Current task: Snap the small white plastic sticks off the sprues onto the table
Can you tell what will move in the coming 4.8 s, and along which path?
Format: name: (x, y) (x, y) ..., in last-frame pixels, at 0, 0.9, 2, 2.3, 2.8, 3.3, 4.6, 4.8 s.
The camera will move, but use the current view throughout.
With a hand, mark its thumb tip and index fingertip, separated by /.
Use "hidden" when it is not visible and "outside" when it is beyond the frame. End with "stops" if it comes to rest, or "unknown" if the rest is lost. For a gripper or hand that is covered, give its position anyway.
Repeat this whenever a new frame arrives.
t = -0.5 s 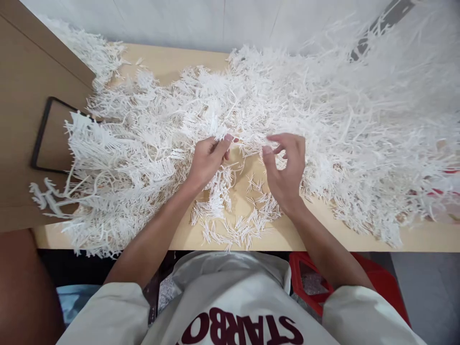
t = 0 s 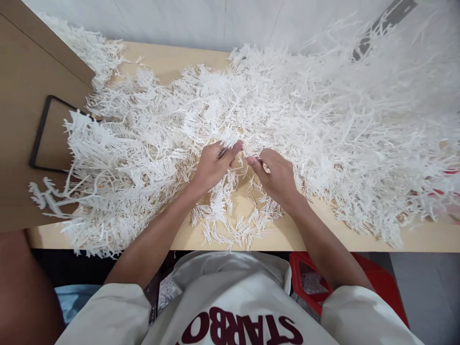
white plastic sprue with small sticks: (230, 141) (235, 147) (220, 134) (237, 148) (239, 153) (232, 140) (238, 145) (235, 144)
left hand: (245, 144)/(230, 167) (244, 152)/(230, 164) (235, 137)/(213, 155) (249, 153)/(222, 165) (238, 155)/(228, 168) (242, 145)/(218, 160) (249, 155)/(226, 168) (246, 151)/(223, 165)
right hand: (249, 160)/(257, 170) (244, 164)/(252, 174) (227, 189)/(236, 198) (239, 167)/(247, 168) (239, 175)/(247, 185) (247, 161)/(246, 151) (249, 157)/(249, 166) (244, 165)/(253, 175)

